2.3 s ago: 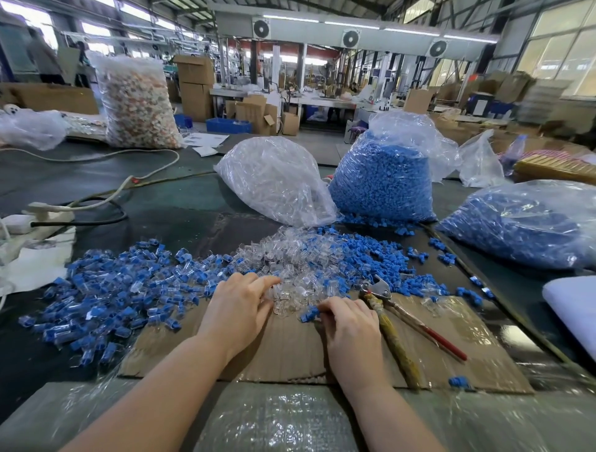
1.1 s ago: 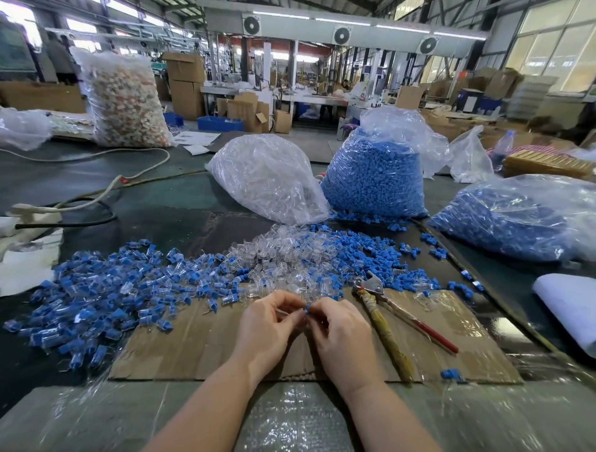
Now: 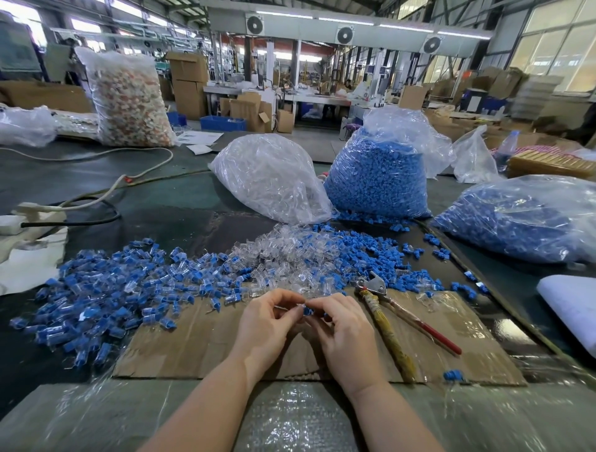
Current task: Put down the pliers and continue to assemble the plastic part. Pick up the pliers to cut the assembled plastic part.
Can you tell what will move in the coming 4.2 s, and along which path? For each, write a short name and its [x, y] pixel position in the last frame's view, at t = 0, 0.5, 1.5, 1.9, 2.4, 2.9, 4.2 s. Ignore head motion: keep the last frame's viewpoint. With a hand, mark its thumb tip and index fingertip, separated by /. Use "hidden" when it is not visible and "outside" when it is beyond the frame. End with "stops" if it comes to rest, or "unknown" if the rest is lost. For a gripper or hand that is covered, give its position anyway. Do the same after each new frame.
pliers with red and yellow handles: [394, 315] [394, 315] [320, 309] [318, 318] [316, 317] [320, 317] [385, 313]
small blue and clear plastic part: [306, 310] [307, 307] [293, 289] [289, 290] [288, 290] [289, 293] hidden
left hand: [302, 309]/[306, 303] [304, 310]/[305, 302] [287, 291]/[287, 284] [284, 291]/[283, 285] [282, 289]/[280, 285] [282, 290]/[282, 285] [255, 282]/[259, 274]
right hand: [303, 316]/[304, 307] [310, 314]/[310, 300] [318, 304]/[334, 325] [322, 331]/[323, 335] [322, 326]/[325, 334] [321, 335]/[318, 340] [305, 300]/[298, 294]

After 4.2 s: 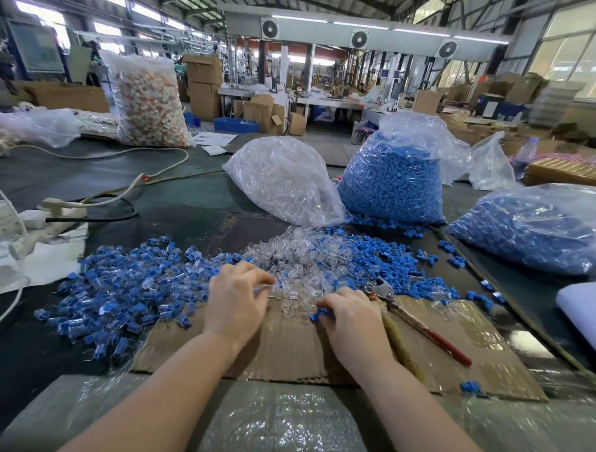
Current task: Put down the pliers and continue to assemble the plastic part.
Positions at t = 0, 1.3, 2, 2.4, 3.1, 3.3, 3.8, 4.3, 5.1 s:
left hand: [270, 282]/[275, 275] [325, 308]/[332, 308] [326, 313]/[329, 304] [313, 311]/[322, 302] [314, 310]/[318, 300] [317, 312]/[320, 305] [318, 309]/[322, 303] [317, 312]/[323, 306] [320, 314]/[322, 307]
right hand: [320, 303]/[313, 296] [336, 310]/[334, 310] [334, 313]/[335, 316] [335, 314]/[335, 317] [330, 311]/[334, 318] [327, 314]/[335, 323] [325, 318]/[323, 303] [317, 318]/[318, 306] [314, 319]/[320, 308]

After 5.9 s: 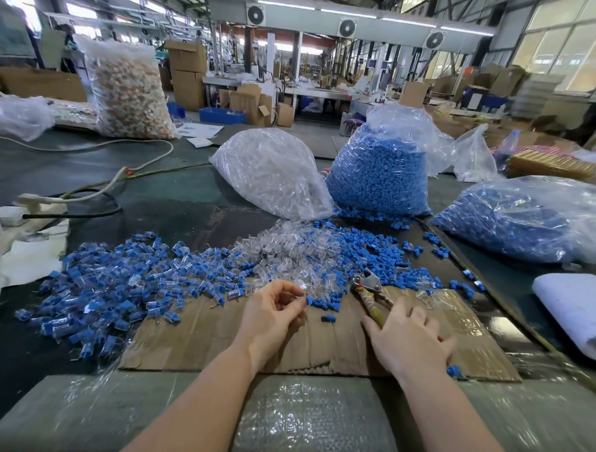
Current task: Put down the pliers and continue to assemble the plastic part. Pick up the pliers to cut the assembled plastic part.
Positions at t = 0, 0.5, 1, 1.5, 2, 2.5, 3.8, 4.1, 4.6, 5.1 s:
pliers with red and yellow handles: [378, 307] [330, 303] [320, 312] [319, 312] [363, 289] [373, 299] [384, 307] stops
small blue and clear plastic part: [303, 297] [298, 287] [288, 284] [287, 286] [239, 266] hidden hidden hidden hidden hidden
left hand: [303, 302]/[305, 295] [294, 292]/[295, 287] [285, 287]/[283, 282] [283, 288]/[281, 283] [243, 264]/[247, 262] [235, 268]/[235, 256] [308, 300]/[309, 292] [310, 305]/[312, 300] [306, 302]/[309, 297] [310, 304]/[312, 298]
right hand: [366, 309]/[402, 295] [330, 299]/[339, 325] [324, 332]/[323, 335] [321, 321]/[322, 330] [357, 302]/[359, 281] [353, 296]/[371, 270] [322, 303]/[321, 307] [317, 306]/[323, 314] [314, 309]/[312, 294] [309, 310]/[310, 298]

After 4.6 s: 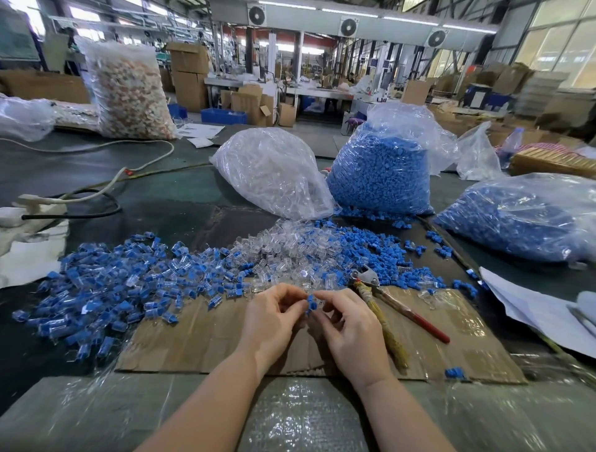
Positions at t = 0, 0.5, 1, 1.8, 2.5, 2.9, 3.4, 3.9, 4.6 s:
pliers with red and yellow handles: [385, 307] [385, 307] [385, 307] [352, 297] [331, 314] [328, 319] [326, 320] [383, 307] [392, 313]
small blue and clear plastic part: [311, 301] [311, 301] [309, 300] [303, 291] [297, 288] [296, 291] [294, 292] [245, 272] hidden
left hand: [306, 303]/[309, 298] [311, 304]/[312, 299] [310, 306]/[308, 299] [300, 294]/[298, 288] [293, 290]/[292, 285] [292, 294]/[292, 289] [291, 293]/[289, 289] [248, 270]/[252, 264] [304, 294]/[314, 278]
right hand: [314, 310]/[313, 295] [309, 311]/[310, 299] [347, 295]/[358, 276] [346, 290]/[355, 314] [337, 334]/[326, 334] [336, 337]/[327, 337] [326, 332]/[326, 339] [367, 310]/[385, 292] [355, 302]/[367, 277]

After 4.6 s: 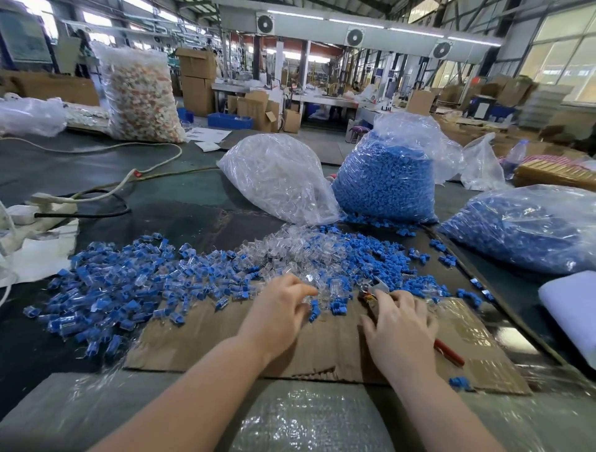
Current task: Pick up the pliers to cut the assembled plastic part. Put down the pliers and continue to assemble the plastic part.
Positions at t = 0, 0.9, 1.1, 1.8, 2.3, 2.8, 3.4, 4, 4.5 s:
small blue and clear plastic part: hidden hidden hidden [290, 290] [298, 294] [313, 304] [317, 311] stops
left hand: [310, 297]/[320, 281] [310, 307]/[313, 297] [314, 312]/[315, 300] [292, 293]/[293, 279] [303, 298]/[305, 288] [308, 304]/[312, 302] [314, 312]/[314, 308] stops
right hand: [361, 307]/[373, 282] [339, 298]/[327, 298] [337, 303]/[326, 301] [313, 303]/[305, 300] [336, 311]/[331, 299] [326, 308]/[329, 314] [320, 315]/[328, 325] [313, 320]/[313, 305] [313, 321]/[314, 305]

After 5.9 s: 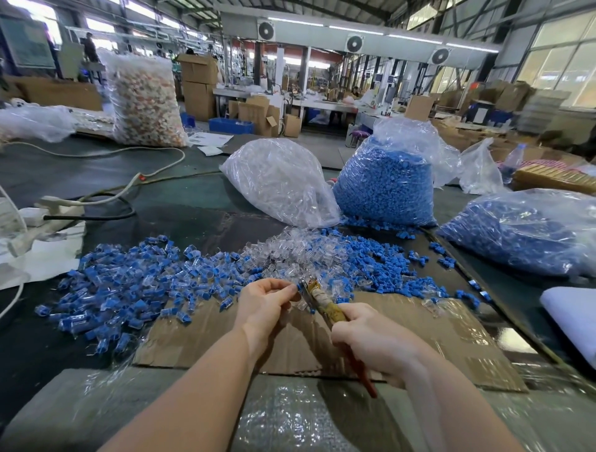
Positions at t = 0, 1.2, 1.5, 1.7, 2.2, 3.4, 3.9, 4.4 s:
pliers with red and yellow handles: [333, 316] [388, 314] [385, 316] [395, 319] stops
left hand: [296, 289]/[297, 290] [221, 260]/[223, 255] [214, 268]/[216, 258] [256, 275]/[259, 267] [306, 292]/[306, 276] [309, 299]/[315, 293] [309, 300]/[315, 295] [311, 301]/[318, 298]
right hand: [333, 336]/[334, 336] [379, 316]/[391, 301] [370, 313]/[390, 291] [357, 300]/[362, 278] [319, 296]/[310, 290] [329, 310]/[323, 300] [325, 311]/[321, 308] [323, 315]/[320, 310]

